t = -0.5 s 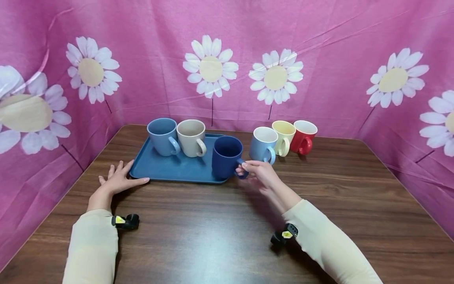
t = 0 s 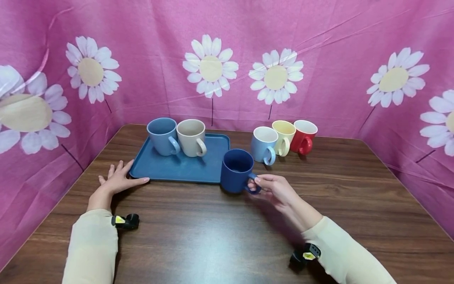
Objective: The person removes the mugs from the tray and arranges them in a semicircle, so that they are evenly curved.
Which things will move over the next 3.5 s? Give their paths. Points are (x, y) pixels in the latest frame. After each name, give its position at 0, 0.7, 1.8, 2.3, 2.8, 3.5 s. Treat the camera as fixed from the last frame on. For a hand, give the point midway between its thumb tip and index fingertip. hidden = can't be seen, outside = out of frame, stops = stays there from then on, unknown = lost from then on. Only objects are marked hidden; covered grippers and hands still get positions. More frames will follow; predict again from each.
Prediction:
navy blue mug: (237, 170) (264, 180) (323, 168) (336, 161) (333, 153) (329, 145)
right hand: (258, 181) (289, 193) (348, 183) (358, 171) unknown

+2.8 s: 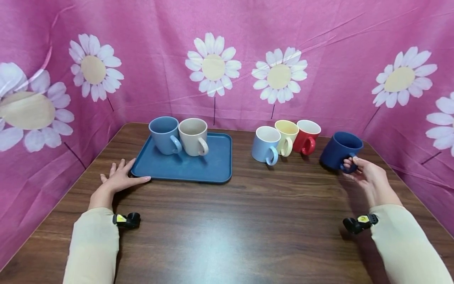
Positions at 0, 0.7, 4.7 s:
navy blue mug: (336, 154) (332, 146) (329, 145)

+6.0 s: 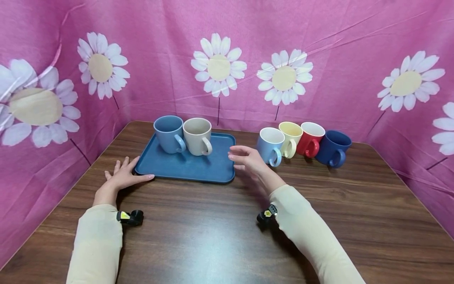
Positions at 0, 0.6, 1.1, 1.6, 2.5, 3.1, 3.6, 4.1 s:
beige mug: (197, 136) (197, 136) (197, 136) (197, 136) (199, 138) (207, 144) (221, 156) (245, 170)
right hand: (234, 153) (218, 147) (209, 145) (207, 143) (214, 144) (226, 153) (243, 165) (270, 181)

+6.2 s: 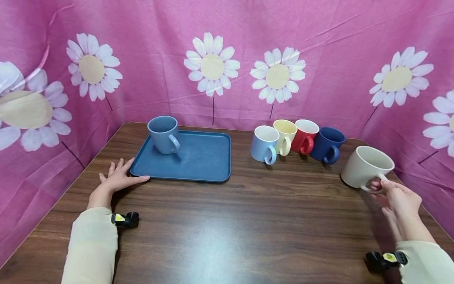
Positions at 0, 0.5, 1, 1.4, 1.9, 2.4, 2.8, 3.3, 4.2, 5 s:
beige mug: (367, 167) (361, 158) (357, 155) stops
right hand: (389, 180) (381, 168) (373, 165) (374, 166) (374, 168) (375, 178) (355, 183) (317, 179) (260, 164) (222, 152)

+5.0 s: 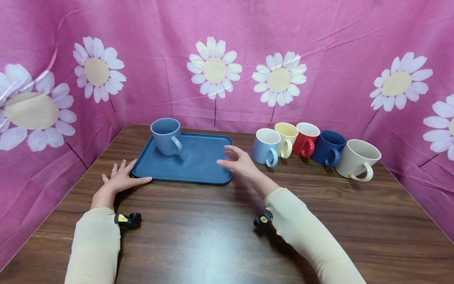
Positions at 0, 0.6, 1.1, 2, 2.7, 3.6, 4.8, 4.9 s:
slate blue mug: (166, 136) (166, 136) (166, 136) (171, 141) (179, 148) (211, 151) (253, 160) (254, 160)
right hand: (224, 154) (198, 146) (182, 145) (182, 148) (195, 154) (231, 158) (274, 167) (274, 167)

